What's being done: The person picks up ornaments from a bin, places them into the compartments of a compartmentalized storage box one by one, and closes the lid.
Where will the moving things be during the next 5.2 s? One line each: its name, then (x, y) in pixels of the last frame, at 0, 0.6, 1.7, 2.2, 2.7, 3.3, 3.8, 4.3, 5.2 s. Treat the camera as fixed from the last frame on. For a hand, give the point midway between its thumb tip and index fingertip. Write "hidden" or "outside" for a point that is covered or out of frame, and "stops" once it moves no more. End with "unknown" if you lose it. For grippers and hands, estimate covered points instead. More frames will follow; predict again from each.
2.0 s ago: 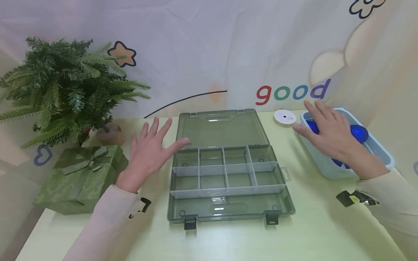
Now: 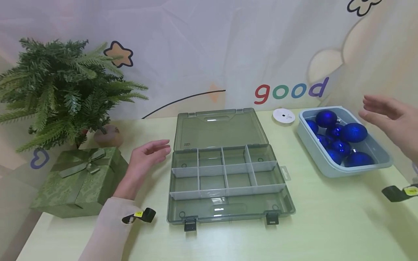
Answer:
blue glitter ball ornament: (353, 133) (353, 133) (353, 133) (353, 132) (340, 117) (288, 110) (248, 118) (218, 130) (188, 150)
left hand: (173, 144) (177, 150) (178, 154) stops
right hand: (354, 104) (353, 118) (349, 130) (348, 129) (338, 114) (291, 111) (253, 117) (223, 128) (193, 145)

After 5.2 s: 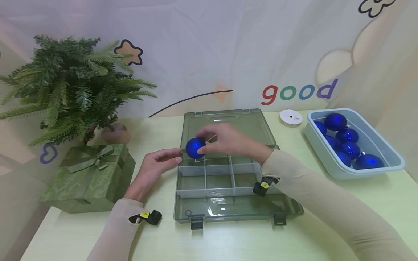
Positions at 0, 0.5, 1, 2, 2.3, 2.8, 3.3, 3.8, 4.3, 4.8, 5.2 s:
blue glitter ball ornament: (195, 149) (194, 154) (194, 159) stops
right hand: (200, 144) (197, 151) (197, 156) (248, 135) (278, 128) (315, 116) (331, 113) (330, 117) (327, 121) (331, 123) (331, 122)

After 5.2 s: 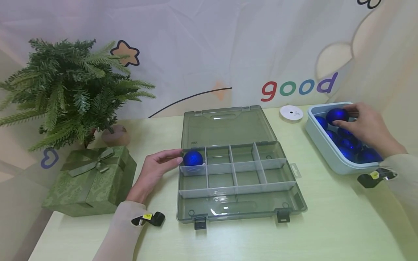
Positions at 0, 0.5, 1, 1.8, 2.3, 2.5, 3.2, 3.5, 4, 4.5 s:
blue satin ball ornament: (337, 117) (341, 112) (329, 106) (271, 117) (240, 127) (231, 133) (218, 149) (219, 151) (220, 153) (220, 159)
right hand: (332, 117) (335, 110) (323, 106) (273, 117) (243, 127) (234, 133) (221, 147) (221, 150) stops

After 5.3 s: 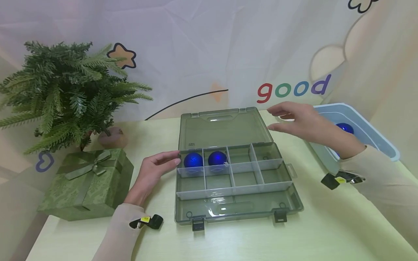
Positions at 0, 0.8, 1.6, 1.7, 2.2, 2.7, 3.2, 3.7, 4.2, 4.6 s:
blue glitter ball ornament: (315, 124) (315, 124) (315, 124) (315, 124) (316, 124) (317, 125) (317, 125) (322, 121) (329, 109) (313, 108)
right hand: (267, 122) (305, 111) (313, 119) (313, 119) (312, 123) (311, 123) (311, 123) (317, 117) (325, 106) (310, 106)

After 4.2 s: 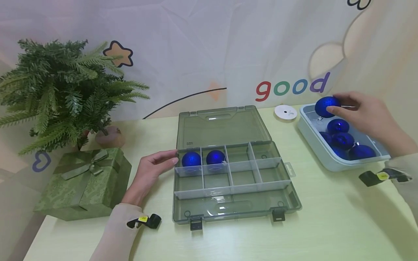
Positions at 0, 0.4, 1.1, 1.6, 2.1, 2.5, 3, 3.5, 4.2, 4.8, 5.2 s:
blue glitter ball ornament: (327, 107) (311, 107) (263, 123) (245, 135) (240, 144) (239, 148) (238, 152) (237, 156) stops
right hand: (323, 104) (309, 105) (264, 120) (246, 132) (241, 141) (240, 145) (239, 148) (246, 142) (285, 125) (318, 115) (328, 116)

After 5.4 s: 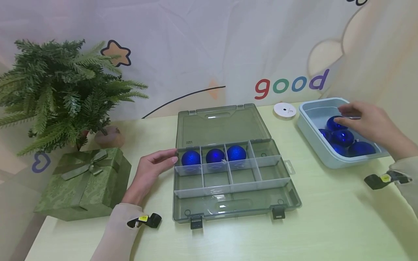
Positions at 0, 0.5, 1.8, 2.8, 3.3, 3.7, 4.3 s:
shiny blue ball ornament: (337, 124) (337, 124) (331, 117) (306, 112) (288, 120) (276, 127) (267, 134)
right hand: (330, 115) (332, 119) (325, 115) (305, 112) (288, 120) (277, 126) (267, 132)

